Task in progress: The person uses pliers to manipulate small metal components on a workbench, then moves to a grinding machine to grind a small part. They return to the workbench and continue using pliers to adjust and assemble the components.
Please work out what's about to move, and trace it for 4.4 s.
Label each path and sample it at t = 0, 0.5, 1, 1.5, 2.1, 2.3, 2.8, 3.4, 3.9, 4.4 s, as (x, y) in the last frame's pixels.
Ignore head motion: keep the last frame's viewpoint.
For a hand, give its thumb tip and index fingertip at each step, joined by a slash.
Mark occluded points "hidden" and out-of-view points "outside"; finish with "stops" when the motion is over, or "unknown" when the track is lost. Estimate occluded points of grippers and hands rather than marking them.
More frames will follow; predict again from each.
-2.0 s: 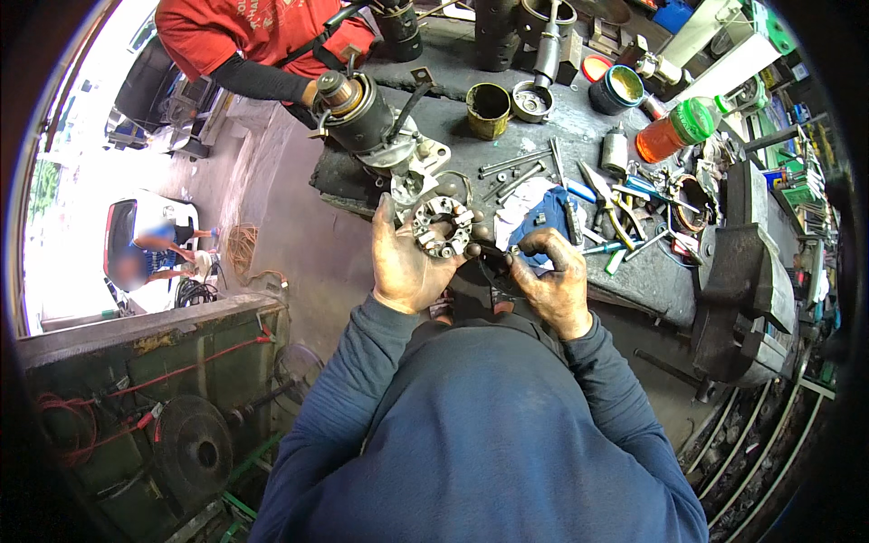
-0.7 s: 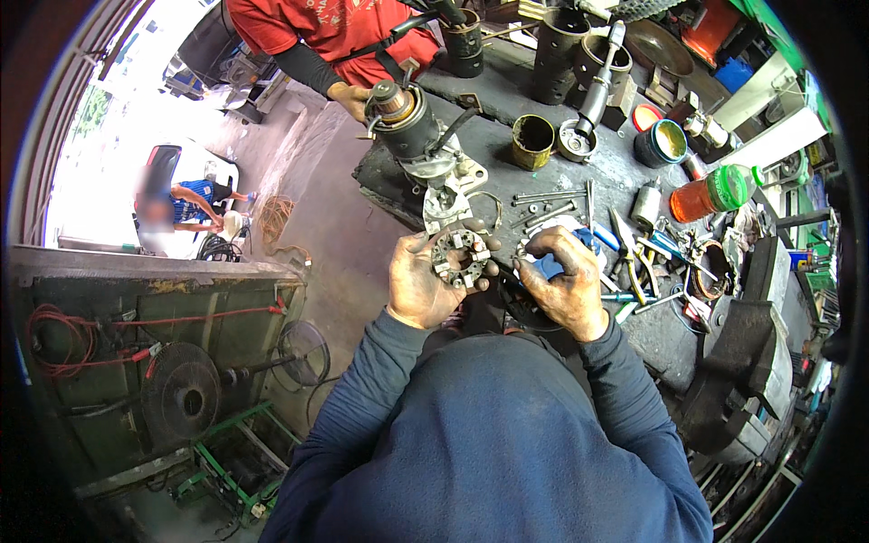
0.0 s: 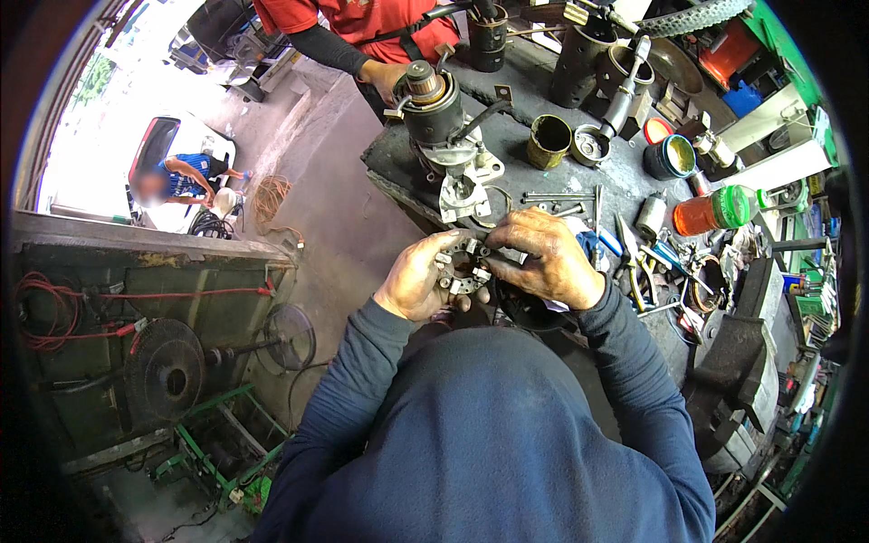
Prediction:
round metal brush holder: (462, 266) (457, 271) (445, 273) (445, 249) (435, 256) (437, 257) (441, 259) (453, 260) (454, 271) (449, 275)
yellow-handled long-nose pliers: (633, 255) (633, 255) (633, 255) (641, 256) (529, 257) (527, 257) (533, 270) (531, 285) (541, 293) (551, 290)
left hand: (445, 231)/(481, 237) (439, 239)/(479, 247) (423, 231)/(469, 258) (423, 205)/(471, 236) (416, 209)/(452, 232) (421, 212)/(452, 230) (427, 213)/(465, 240) (428, 211)/(469, 229) (465, 280)/(470, 265) (431, 236)/(482, 252)
right hand: (494, 267)/(494, 245) (491, 268)/(489, 252) (572, 269)/(594, 248) (637, 284)/(643, 265) (564, 291)/(565, 267) (565, 287)/(564, 268) (557, 306)/(564, 284) (535, 318)/(543, 304) (545, 324)/(552, 309) (562, 321)/(568, 300)

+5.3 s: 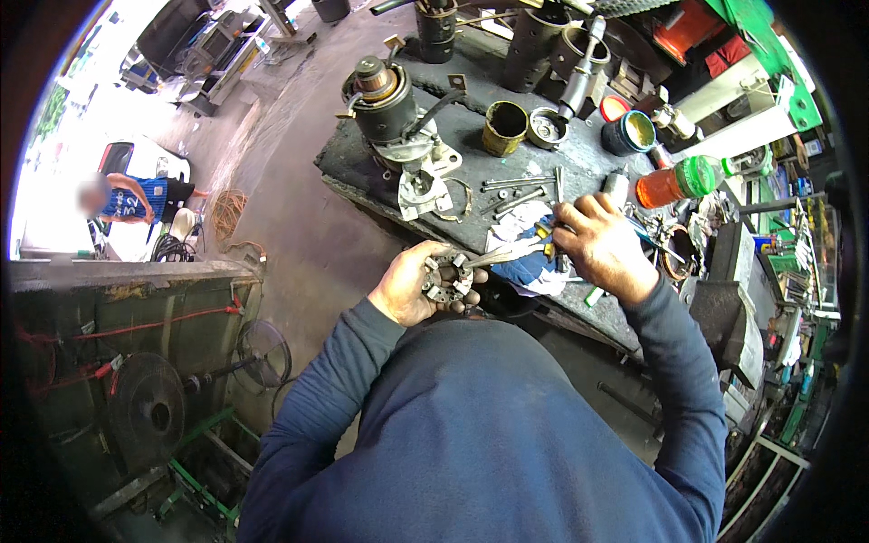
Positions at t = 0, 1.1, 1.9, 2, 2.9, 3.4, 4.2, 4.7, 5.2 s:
round metal brush holder: (447, 278) (449, 259) (428, 258) (422, 252) (434, 260) (455, 266) (448, 270) (439, 273) (439, 256)
yellow-handled long-nose pliers: (528, 246) (602, 243) stops
small coiled metal spring: hidden hidden (528, 241) (492, 264) (490, 268) (483, 265) hidden hidden hidden
left hand: (441, 244)/(476, 260) (425, 244)/(464, 230) (399, 230)/(441, 221) (394, 226)/(438, 219) (404, 241)/(454, 227) (433, 234)/(473, 238) (423, 240)/(465, 242) (413, 240)/(448, 243) (407, 221)/(454, 228)
right hand: (570, 248)/(564, 239) (529, 252)/(529, 245) (525, 245)/(532, 242) (494, 270)/(501, 261) (482, 280)/(485, 264) (486, 281)/(490, 260) (479, 285)/(473, 261) (472, 294)/(459, 257) (597, 271)/(619, 245)

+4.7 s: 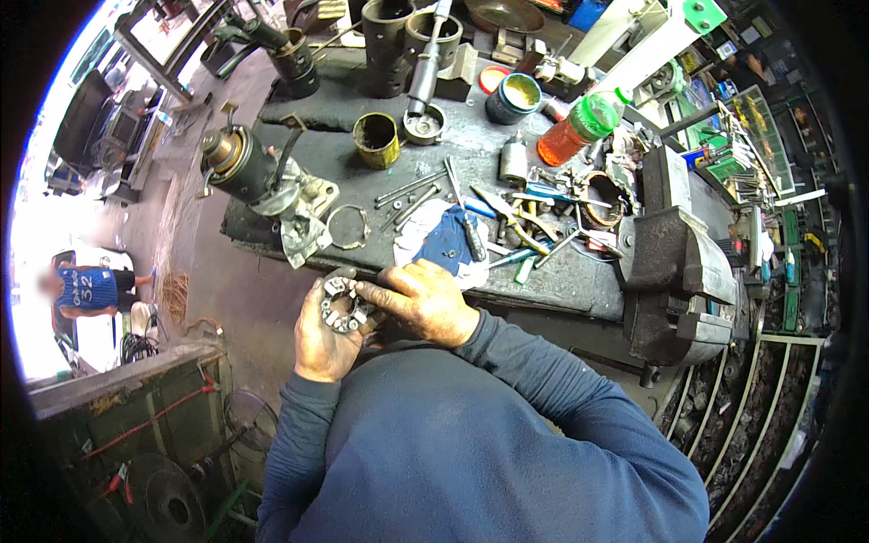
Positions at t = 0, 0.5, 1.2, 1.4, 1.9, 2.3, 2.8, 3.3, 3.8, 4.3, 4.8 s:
round metal brush holder: (346, 304) (336, 290) (326, 296) (323, 289) (324, 288) (326, 286) (332, 283) (329, 284) (328, 280) (316, 309) (331, 312)
yellow-handled long-nose pliers: (511, 216) (509, 213) (418, 283) (411, 275) (408, 274) (404, 275) (423, 284) (417, 294) (416, 296) (411, 304) (426, 316)
left hand: (312, 281)/(344, 274) (296, 268)/(342, 258) (293, 276)/(322, 269) (293, 270)/(320, 261) (298, 269)/(320, 257) (304, 270)/(323, 254) (302, 256)/(335, 257) (301, 254)/(333, 256) (302, 267)/(327, 253) (329, 327)/(320, 277) (309, 274)/(354, 291)
right hand: (385, 313)/(356, 284) (520, 243)/(534, 209) (460, 304)/(456, 274) (457, 297)/(447, 264) (462, 287)/(447, 264) (452, 295)/(444, 270) (454, 310)/(457, 292) (443, 324)/(443, 306) (426, 325)/(431, 313) (424, 339)/(426, 328) (455, 334)/(450, 331)

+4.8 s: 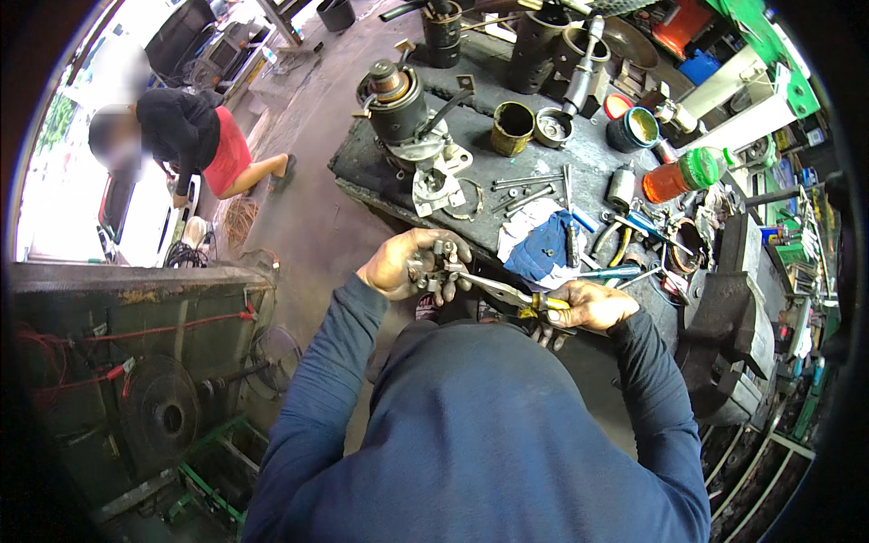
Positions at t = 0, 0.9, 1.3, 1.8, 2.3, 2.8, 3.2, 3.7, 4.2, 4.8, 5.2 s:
round metal brush holder: (437, 269) (452, 249) (457, 250) (460, 249) (458, 241) (480, 241) (492, 242) (493, 245) stops
yellow-handled long-nose pliers: (521, 300) (534, 250) (573, 242) (612, 237) stops
small coiled metal spring: (549, 252) (549, 252) (549, 252) (549, 252) (532, 259) (507, 267) (518, 270) (503, 267) (505, 260) (511, 258) (513, 258)
left hand: (429, 226)/(464, 257) (435, 222)/(470, 228) (441, 222)/(475, 227) (435, 227)/(477, 228) (427, 219)/(470, 208) (464, 235)/(487, 207) (471, 234)/(504, 222) (463, 236)/(504, 220) (474, 232)/(507, 212) (470, 223)/(499, 210) (477, 235)/(496, 213)
right hand: (544, 324)/(535, 322) (570, 265)/(569, 255) (597, 259)/(596, 249) (554, 264)/(557, 252) (535, 262)/(533, 253) (509, 263)/(500, 262) (512, 275)/(519, 261) (503, 276)/(513, 262) (510, 275)/(519, 259) stops

